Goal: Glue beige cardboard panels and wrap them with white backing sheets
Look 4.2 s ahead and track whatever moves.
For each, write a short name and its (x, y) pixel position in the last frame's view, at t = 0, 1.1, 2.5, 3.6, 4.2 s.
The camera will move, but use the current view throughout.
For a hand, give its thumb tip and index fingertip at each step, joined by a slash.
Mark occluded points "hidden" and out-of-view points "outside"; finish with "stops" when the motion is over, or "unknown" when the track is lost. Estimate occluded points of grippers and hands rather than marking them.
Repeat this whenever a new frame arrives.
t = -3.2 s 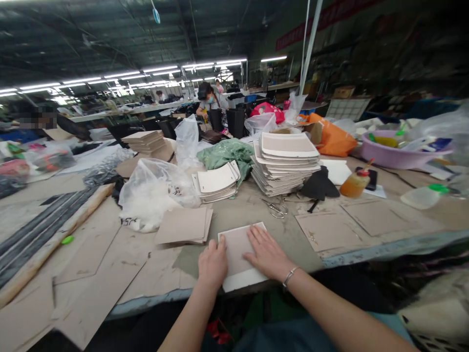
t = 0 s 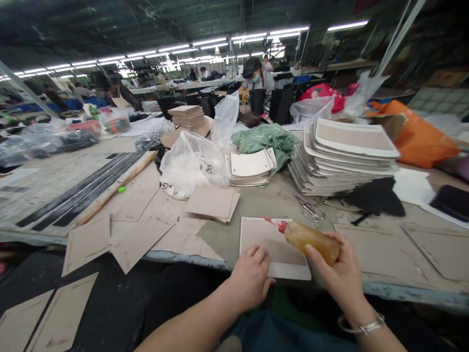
glue bottle with red nozzle: (311, 241) (275, 239) (291, 243) (285, 240) hidden
left hand: (275, 280)/(273, 258) (272, 276)/(274, 255) (273, 279)/(272, 258) (274, 280)/(273, 257) (263, 252)/(263, 244)
right hand: (309, 247)/(323, 234) (278, 247)/(280, 236) (294, 249)/(299, 239) (288, 246)/(292, 236) unknown

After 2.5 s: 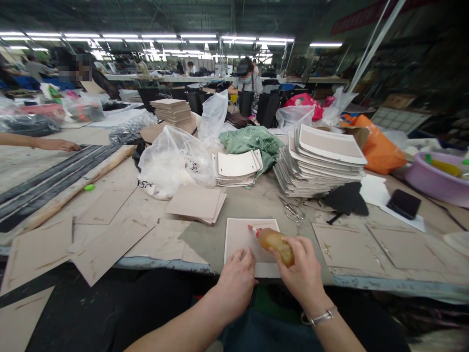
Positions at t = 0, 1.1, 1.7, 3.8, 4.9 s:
glue bottle with red nozzle: (275, 243) (270, 240) hidden (303, 216) (302, 215)
left hand: (257, 280)/(257, 259) (258, 281)/(258, 258) (249, 253)/(248, 246) (183, 183)/(185, 180) (195, 186)/(190, 181)

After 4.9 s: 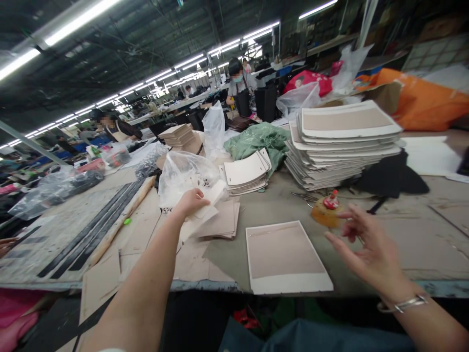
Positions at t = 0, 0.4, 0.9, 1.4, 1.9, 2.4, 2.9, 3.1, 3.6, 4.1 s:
bunch of white strips: (203, 208) (211, 218) stops
single white strip: hidden hidden (208, 215) (277, 267) (274, 232) (274, 234) (273, 232) (267, 233) stops
left hand: (207, 203)/(202, 199) (208, 209)/(207, 211) (211, 210)/(209, 214) (274, 263)/(274, 264) (257, 238)/(254, 229) (255, 234)/(251, 223) (256, 235)/(251, 222) (269, 265)/(266, 255) (277, 276)/(272, 265) (277, 278)/(273, 259)
right hand: (331, 234)/(348, 204) (311, 244)/(312, 218) (308, 246)/(305, 220) (292, 266)/(281, 248) (292, 226)/(289, 212) (292, 226)/(290, 210) (290, 227)/(289, 211) (280, 243)/(275, 228) (269, 257)/(265, 237) (268, 254)/(263, 236)

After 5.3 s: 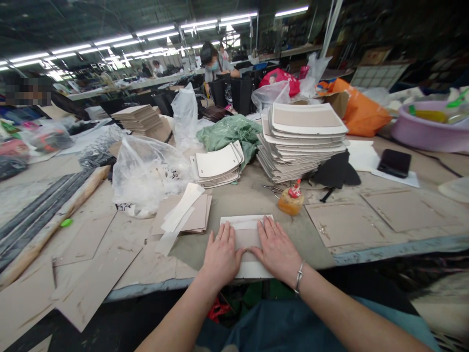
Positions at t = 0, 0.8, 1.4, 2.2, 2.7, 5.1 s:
beige panel with white backing: (248, 245) (248, 246) (254, 250) (294, 156) (290, 117) hidden
single white strip: (247, 224) (239, 224) (250, 226) (289, 124) hidden hidden
left hand: (243, 247)/(234, 229) (228, 234)/(229, 223) (232, 228)/(228, 220) (192, 215)/(204, 207) (207, 216)/(214, 219) unknown
right hand: (249, 247)/(259, 223) (237, 253)/(239, 227) (269, 240)/(271, 221) (328, 162)/(329, 151) (286, 129)/(294, 103) unknown

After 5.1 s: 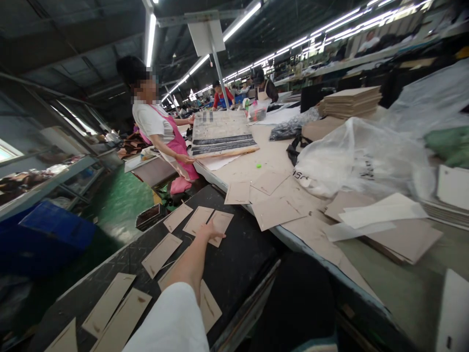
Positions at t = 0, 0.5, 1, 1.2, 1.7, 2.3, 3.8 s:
beige cardboard panel: hidden (220, 231) (237, 218) (395, 243) outside outside outside

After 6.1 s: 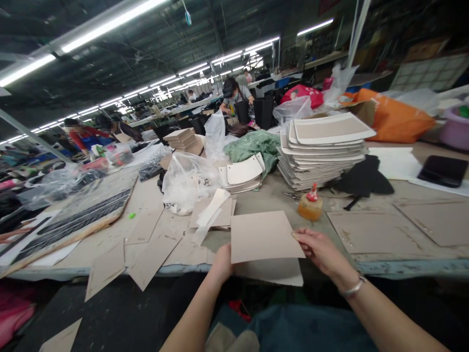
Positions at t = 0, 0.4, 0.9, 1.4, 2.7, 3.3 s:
beige cardboard panel: (265, 237) (268, 245) (271, 243) (270, 251) (278, 249) (278, 246)
right hand: (295, 235)/(297, 239) (295, 239)/(298, 244) (299, 238)/(302, 243) (297, 248)/(299, 251) (304, 243)/(307, 249) (307, 245)/(306, 249)

